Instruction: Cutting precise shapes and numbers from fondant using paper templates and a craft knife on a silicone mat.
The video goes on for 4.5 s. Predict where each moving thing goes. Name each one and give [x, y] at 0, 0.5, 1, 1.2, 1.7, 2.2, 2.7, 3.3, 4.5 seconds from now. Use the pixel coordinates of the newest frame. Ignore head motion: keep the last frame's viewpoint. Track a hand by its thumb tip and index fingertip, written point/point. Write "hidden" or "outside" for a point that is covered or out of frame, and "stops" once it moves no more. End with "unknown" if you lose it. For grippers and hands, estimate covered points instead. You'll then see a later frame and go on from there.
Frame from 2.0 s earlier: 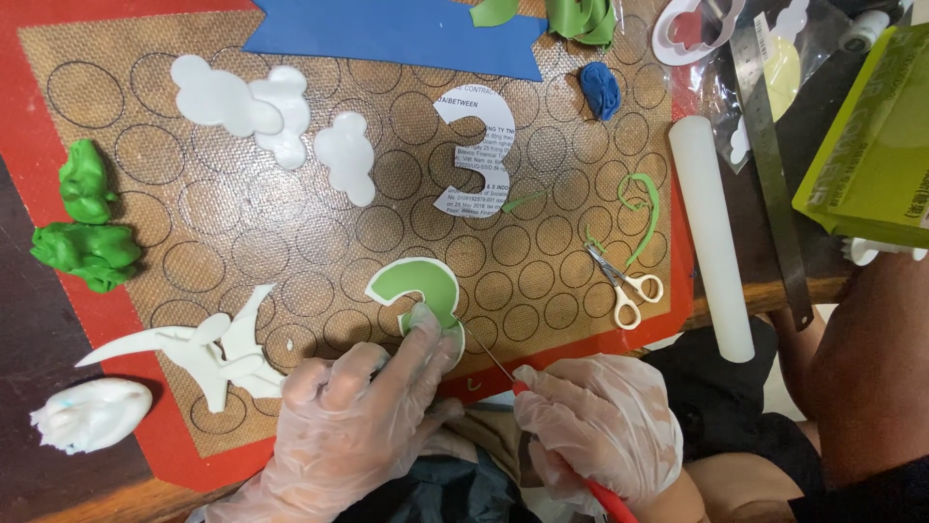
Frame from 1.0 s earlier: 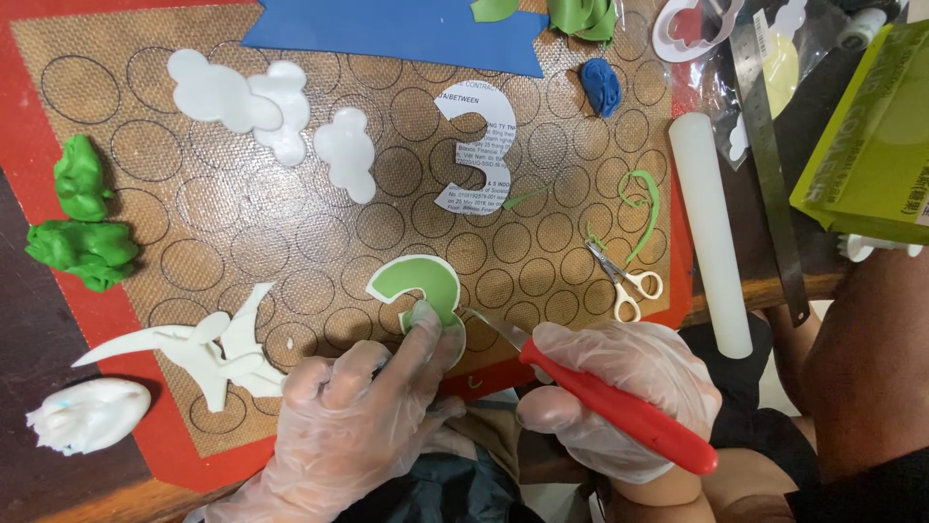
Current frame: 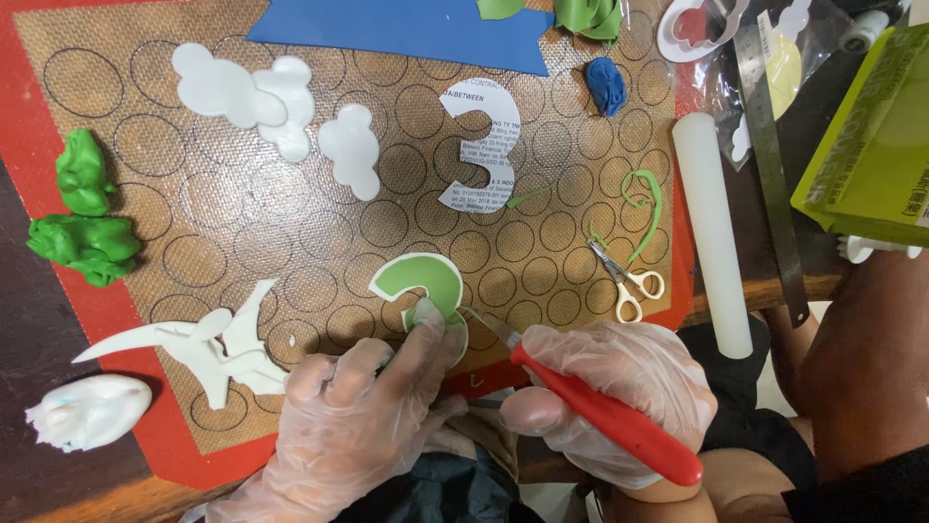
red-handled craft knife: [584, 397] [581, 399] [579, 405] [586, 405] [634, 507] [652, 516] [664, 434] [673, 425] [687, 349]
left hand: [444, 390]/[452, 330] [443, 391]/[453, 326] [441, 394]/[453, 326] [448, 386]/[450, 322] [436, 406]/[456, 391] [433, 430]/[448, 422] [419, 416]/[418, 411] [421, 394]/[409, 385] [393, 333]/[391, 314]
right hand: [493, 397]/[548, 357] [487, 405]/[537, 353] [489, 405]/[540, 367] [499, 407]/[551, 364] outside/[584, 466] outside/[630, 497] [673, 452]/[669, 410] [760, 441]/[684, 418] [805, 368]/[669, 338]

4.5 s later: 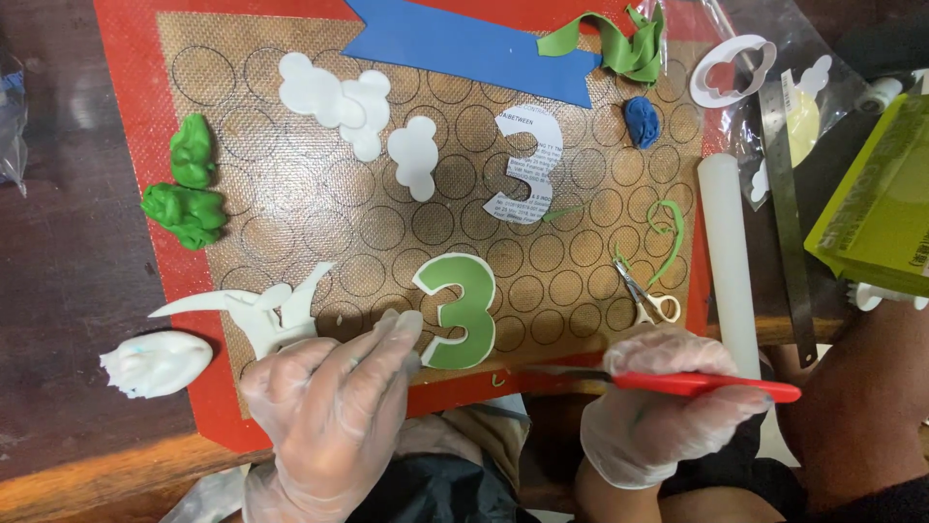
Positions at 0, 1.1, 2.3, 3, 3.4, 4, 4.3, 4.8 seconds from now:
red-handled craft knife: [668, 384] [556, 303] [482, 318] [462, 382] [454, 386] [476, 393] [556, 349] [667, 327]
green fondant number 3: [467, 311] [467, 311] [467, 311] [464, 297] [460, 303] [455, 307] [464, 300] [574, 260]
left hand: [405, 345]/[408, 325] [422, 448]/[418, 423] [416, 445]/[417, 404] [418, 425]/[418, 392] [413, 425]/[411, 394] [414, 425]/[410, 391] [415, 420]/[413, 388] [402, 399]/[401, 379]
right hand: [768, 407]/[653, 373] [512, 293]/[506, 268] [476, 320]/[449, 279] [444, 390]/[441, 339] [433, 375]/[445, 345] [462, 367]/[458, 354] [523, 351]/[524, 319] [655, 334]/[644, 280]

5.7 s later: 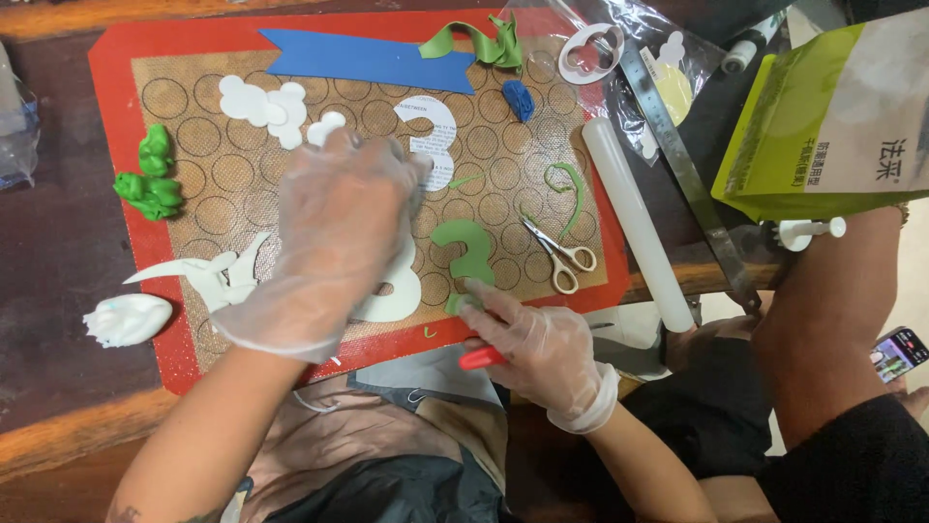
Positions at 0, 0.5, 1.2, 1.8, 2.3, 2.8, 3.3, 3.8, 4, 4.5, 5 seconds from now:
red-handled craft knife: [483, 357] [520, 367] [558, 336] [602, 299] [525, 280] [516, 278] [512, 276] stops
printed paper number 3 template: [436, 141] [435, 142] [434, 141] [494, 179] [476, 266] [475, 268] stops
left hand: [414, 162]/[391, 190] [419, 160]/[406, 135] [414, 150]/[412, 125] [473, 180]/[479, 166] [457, 266]/[458, 255] [468, 264]/[452, 235] [461, 270]/[450, 237] stops
right hand: [470, 342]/[466, 304] [496, 342]/[499, 307] [523, 325]/[523, 294] [548, 283]/[550, 250] [493, 292]/[498, 292] [493, 289]/[495, 297] stops

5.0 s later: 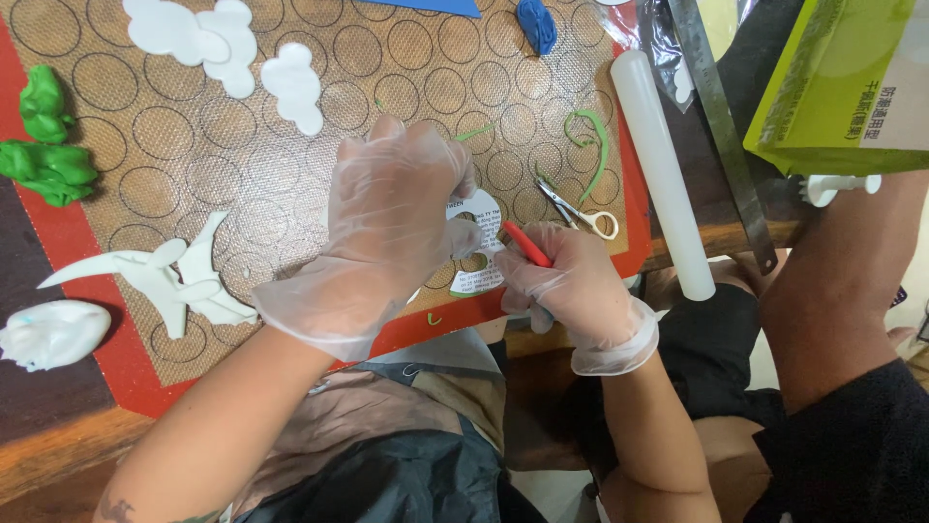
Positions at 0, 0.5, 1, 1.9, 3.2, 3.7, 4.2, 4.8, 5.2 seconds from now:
red-handled craft knife: [525, 244] [526, 244] [524, 245] [522, 246] [592, 250] [610, 290] [596, 285] stops
left hand: [474, 244]/[457, 199] [474, 241]/[456, 198] [475, 245]/[456, 202] [461, 237]/[454, 205] [462, 238]/[452, 206] [461, 233]/[451, 203] [463, 237]/[450, 204] [461, 233]/[450, 202] [460, 230]/[450, 202]
right hand: [503, 263]/[505, 273] [507, 264]/[511, 275] [504, 265]/[508, 276] [500, 266]/[503, 268] [556, 252]/[553, 257] [608, 315]/[576, 283] [559, 310]/[557, 288] [553, 305]/[554, 282] [547, 298]/[552, 281]

